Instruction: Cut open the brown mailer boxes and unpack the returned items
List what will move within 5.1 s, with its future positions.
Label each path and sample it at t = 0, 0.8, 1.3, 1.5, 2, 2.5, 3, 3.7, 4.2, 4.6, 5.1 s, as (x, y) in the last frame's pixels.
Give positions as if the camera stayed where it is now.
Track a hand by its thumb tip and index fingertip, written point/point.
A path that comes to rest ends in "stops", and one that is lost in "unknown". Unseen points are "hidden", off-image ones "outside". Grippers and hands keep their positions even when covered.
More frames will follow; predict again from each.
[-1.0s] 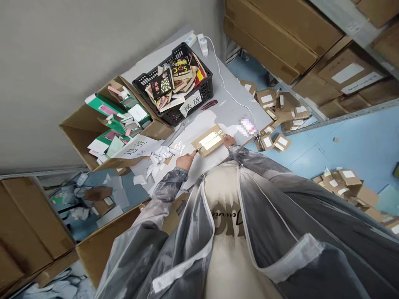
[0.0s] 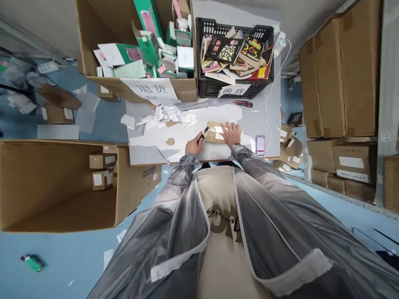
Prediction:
black and yellow utility knife: (203, 135) (205, 146) (202, 145) (200, 146) (198, 145) (196, 144) (194, 125) (196, 121) (196, 120) (195, 117) (197, 127)
small brown mailer box with white label: (222, 133) (222, 135) (224, 136) (223, 136) (220, 130) (217, 124) (211, 116) (213, 115) stops
left hand: (201, 140)/(200, 132) (205, 152)/(201, 143) (202, 148)/(199, 141) (200, 149)/(199, 142) unknown
right hand: (221, 134)/(221, 125) (223, 123)/(222, 126) (219, 150)/(215, 142) (219, 148)/(216, 138) unknown

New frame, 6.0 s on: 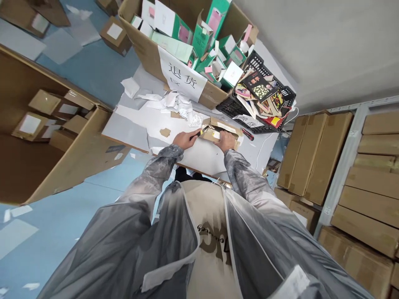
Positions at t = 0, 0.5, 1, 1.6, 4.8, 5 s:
black and yellow utility knife: (198, 134) (198, 139) (197, 147) (196, 152) hidden (213, 128)
small brown mailer box with white label: (220, 134) (223, 138) (222, 146) (221, 154) hidden hidden
left hand: (195, 137)/(198, 128) (196, 141)/(198, 134) (195, 151)/(197, 143) (194, 155)/(196, 148) unknown
right hand: (215, 142)/(219, 136) (217, 148)/(218, 143) (214, 154)/(217, 149) (211, 162)/(210, 161) (238, 152)/(239, 160) (238, 151)/(237, 154)

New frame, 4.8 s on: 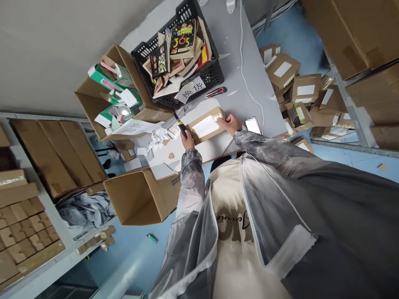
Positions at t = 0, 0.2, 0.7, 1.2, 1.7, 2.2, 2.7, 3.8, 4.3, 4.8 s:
black and yellow utility knife: hidden (179, 127) (198, 118) (203, 121) (206, 120) (206, 119) (188, 129) (190, 130) (195, 143) (199, 148)
right hand: (217, 119)/(226, 123) (215, 118)/(221, 119) (216, 122)/(218, 116) (217, 122)/(218, 116) (221, 120)/(223, 116) unknown

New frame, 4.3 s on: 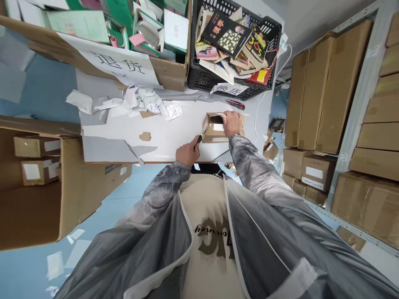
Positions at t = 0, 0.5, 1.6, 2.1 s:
small brown mailer box with white label: (222, 126) (222, 134) (227, 143) (227, 131)
left hand: (198, 145)/(195, 136) (198, 153)/(199, 144) (196, 149)/(199, 141) (189, 149)/(190, 141)
right hand: (222, 115)/(222, 114) (222, 120)/(226, 124) (220, 154)/(224, 148) (233, 117)/(236, 119)

